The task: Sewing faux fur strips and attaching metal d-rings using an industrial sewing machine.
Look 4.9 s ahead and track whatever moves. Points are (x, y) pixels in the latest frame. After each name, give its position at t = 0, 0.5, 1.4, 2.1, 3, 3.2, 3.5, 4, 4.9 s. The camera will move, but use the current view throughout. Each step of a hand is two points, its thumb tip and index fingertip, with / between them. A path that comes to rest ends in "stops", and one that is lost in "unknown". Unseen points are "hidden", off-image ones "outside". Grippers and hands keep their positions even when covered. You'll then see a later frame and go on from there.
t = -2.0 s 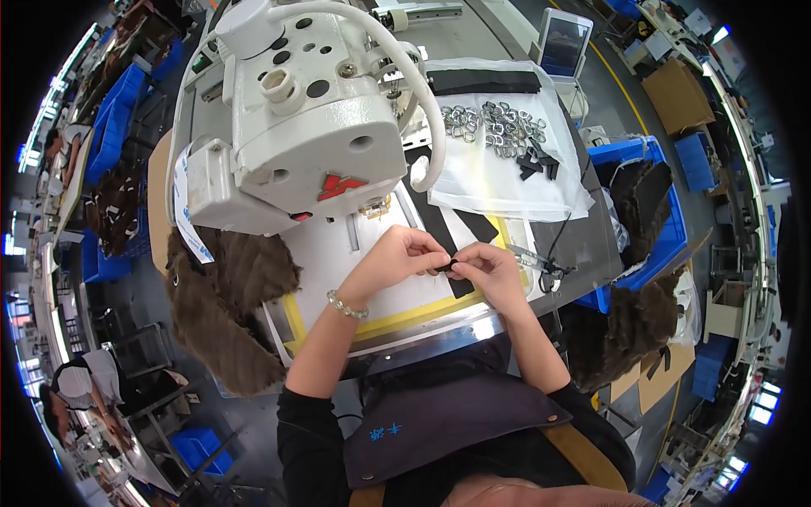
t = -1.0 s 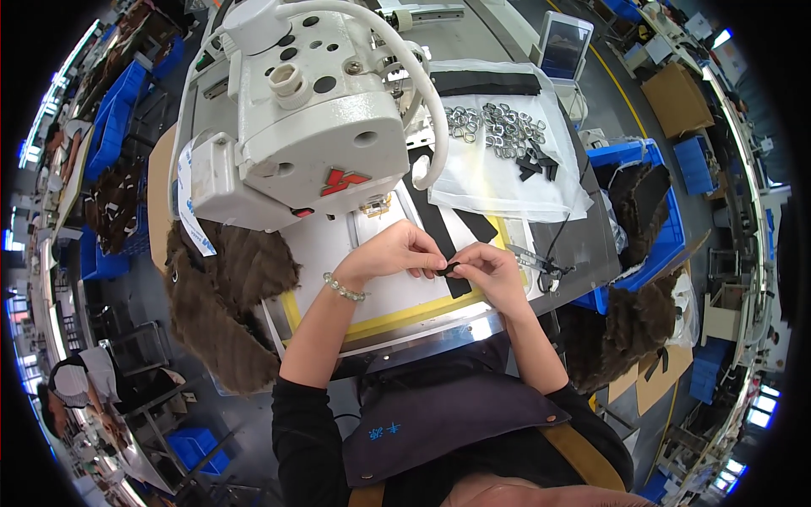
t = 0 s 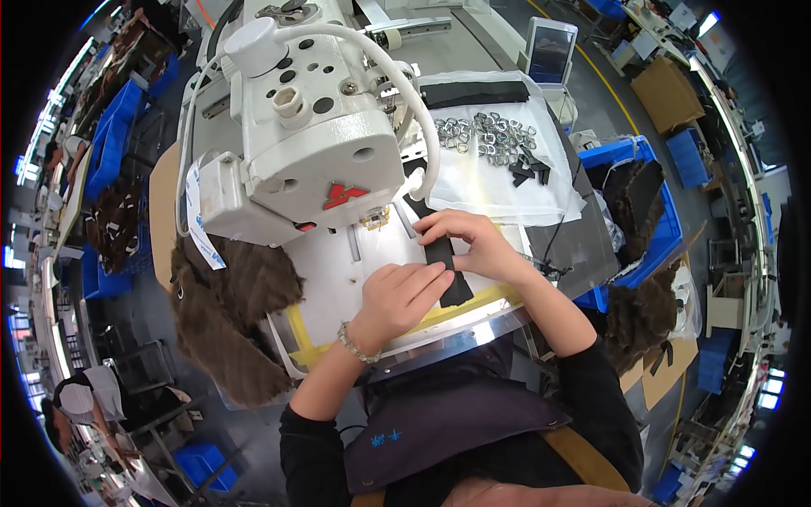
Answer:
long black fabric strip: (437, 246) (431, 251) (385, 228) hidden hidden hidden hidden hidden hidden
left hand: (433, 287)/(446, 275) (425, 325)/(437, 314) (392, 264)/(395, 250) (419, 273)/(397, 233) stops
right hand: (439, 258)/(425, 239) (440, 223)/(419, 203) (417, 250)/(397, 240) (420, 252)/(411, 243) (420, 250)/(414, 241) stops

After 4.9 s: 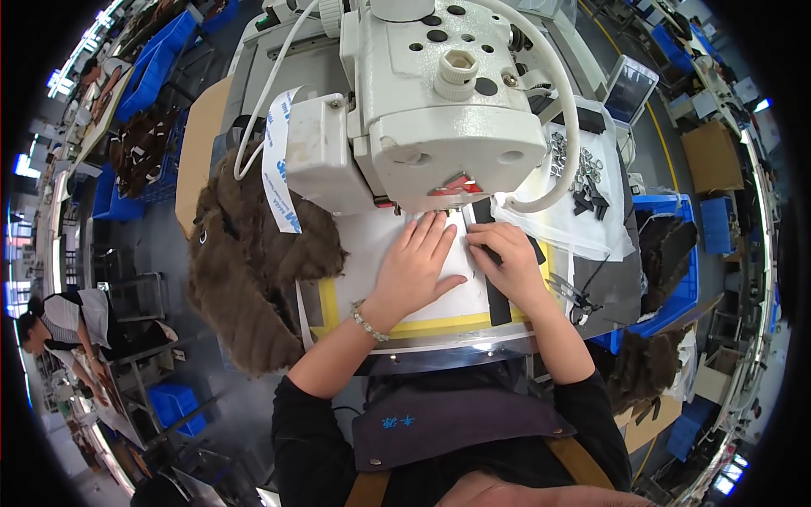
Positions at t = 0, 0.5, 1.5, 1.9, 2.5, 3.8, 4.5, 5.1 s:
brown faux fur strip: (308, 234) (308, 234) (290, 214) (416, 324) (445, 342) (440, 346) (446, 331) (446, 306)
left hand: (461, 278)/(451, 227) (461, 280)/(453, 229) (291, 255)/(300, 231) (445, 408)/(470, 389) (414, 315)/(435, 293) (420, 316)/(425, 301) (423, 299)/(433, 279) (423, 239)/(430, 224)

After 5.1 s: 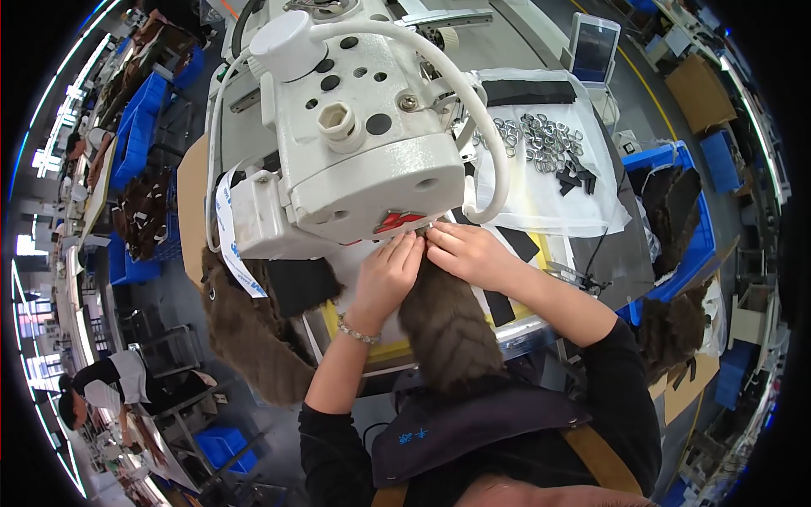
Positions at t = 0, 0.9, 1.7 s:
right hand: (441, 256)/(436, 247) (449, 256)/(443, 243) (456, 240)/(444, 225)

